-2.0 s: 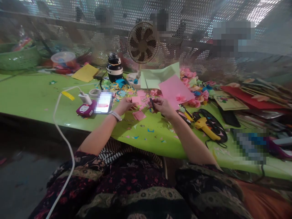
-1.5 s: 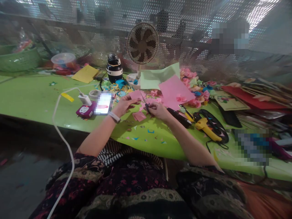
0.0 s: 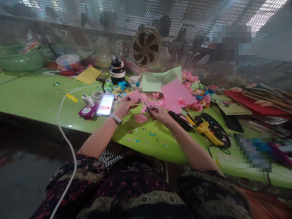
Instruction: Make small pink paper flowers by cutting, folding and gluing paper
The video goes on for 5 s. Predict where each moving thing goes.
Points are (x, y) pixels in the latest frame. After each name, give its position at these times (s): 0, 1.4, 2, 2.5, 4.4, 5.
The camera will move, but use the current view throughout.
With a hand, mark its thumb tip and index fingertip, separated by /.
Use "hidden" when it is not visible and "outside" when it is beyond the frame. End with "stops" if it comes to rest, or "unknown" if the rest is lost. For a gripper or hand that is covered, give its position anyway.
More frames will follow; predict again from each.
black-handled scissors: (148, 108) (148, 108) (148, 107) (148, 107) (155, 108) (152, 114)
small pink paper square: (135, 97) (135, 97) (135, 97) (136, 98) (125, 110) (125, 110)
left hand: (140, 99)/(138, 98) (140, 100)/(139, 98) (140, 100)/(138, 99) (141, 102)/(139, 99) (146, 113)/(145, 112) (145, 107)/(146, 106)
right hand: (144, 111)/(148, 113) (143, 111)/(148, 113) (143, 110)/(149, 113) (143, 110)/(149, 113) (155, 110)/(159, 113) (150, 116)/(154, 118)

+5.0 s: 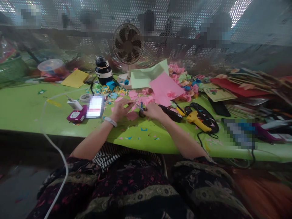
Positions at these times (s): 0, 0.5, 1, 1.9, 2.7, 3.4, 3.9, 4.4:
left hand: (135, 104)/(135, 103) (137, 109)/(138, 107) (138, 108)/(138, 101) (137, 110)/(138, 98) (137, 108)/(137, 106) (129, 99)/(129, 99) (129, 98)/(130, 97) (131, 99)/(130, 98)
right hand: (142, 113)/(145, 114) (142, 106)/(136, 106) (140, 107)/(136, 106) (139, 107)/(134, 104) (142, 102)/(138, 100) (144, 99)/(146, 101) (141, 100)/(142, 99) (139, 100)/(138, 100)

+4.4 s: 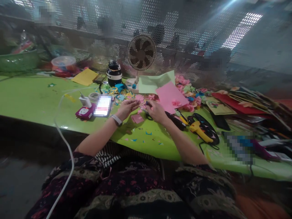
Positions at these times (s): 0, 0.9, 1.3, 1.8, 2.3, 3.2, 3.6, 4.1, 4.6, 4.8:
thin pink paper strip: (140, 103) (143, 106) (144, 106) (144, 106) (143, 107) (145, 107) (145, 108) (146, 108) (142, 105) (142, 105)
left hand: (139, 103)/(138, 101) (141, 106)/(142, 103) (142, 106)/(143, 103) (143, 106)/(143, 104) (145, 105)/(142, 108) (147, 108)/(144, 108) (147, 108)/(144, 108) (147, 109)/(145, 109) (143, 104)/(138, 107) (144, 105)/(141, 105)
right hand: (147, 105)/(145, 104) (145, 111)/(144, 112) (147, 110)/(145, 112) (147, 110)/(145, 113) (146, 111)/(144, 114) (147, 108)/(146, 114) (147, 109)/(146, 115) (147, 109)/(148, 117) (143, 108)/(141, 106) (145, 107)/(141, 106)

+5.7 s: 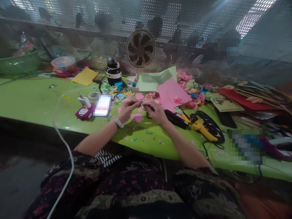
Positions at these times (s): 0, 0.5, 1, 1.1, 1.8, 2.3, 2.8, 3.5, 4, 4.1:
left hand: (142, 103)/(140, 103) (142, 103)/(139, 104) (142, 103)/(139, 104) (141, 102)/(138, 104) (143, 104)/(140, 104) (143, 104)/(140, 104) (143, 104)/(141, 104) (143, 103)/(141, 104) (137, 97)/(135, 99) (135, 96)/(134, 98)

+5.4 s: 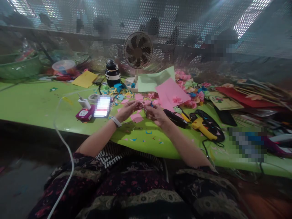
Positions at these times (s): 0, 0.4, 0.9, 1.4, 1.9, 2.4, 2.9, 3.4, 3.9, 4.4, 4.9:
thin blue quilling tool: (151, 105) (154, 104) (155, 103) (154, 104) (147, 106) (146, 107) stops
left hand: (138, 102)/(141, 104) (144, 110)/(144, 109) (143, 108)/(143, 107) (143, 107)/(144, 107) (142, 104)/(141, 104) (142, 105)/(142, 105) (143, 106)/(142, 106) (143, 106)/(141, 107) (142, 105)/(140, 106) stops
right hand: (143, 106)/(146, 107) (144, 103)/(147, 103) (146, 101)/(149, 103) (145, 103)/(147, 104) (144, 103)/(146, 111) (145, 106)/(147, 113) (145, 106)/(147, 114) (144, 108)/(148, 115) (144, 108)/(146, 114) (143, 105)/(143, 109) (143, 106)/(143, 110)

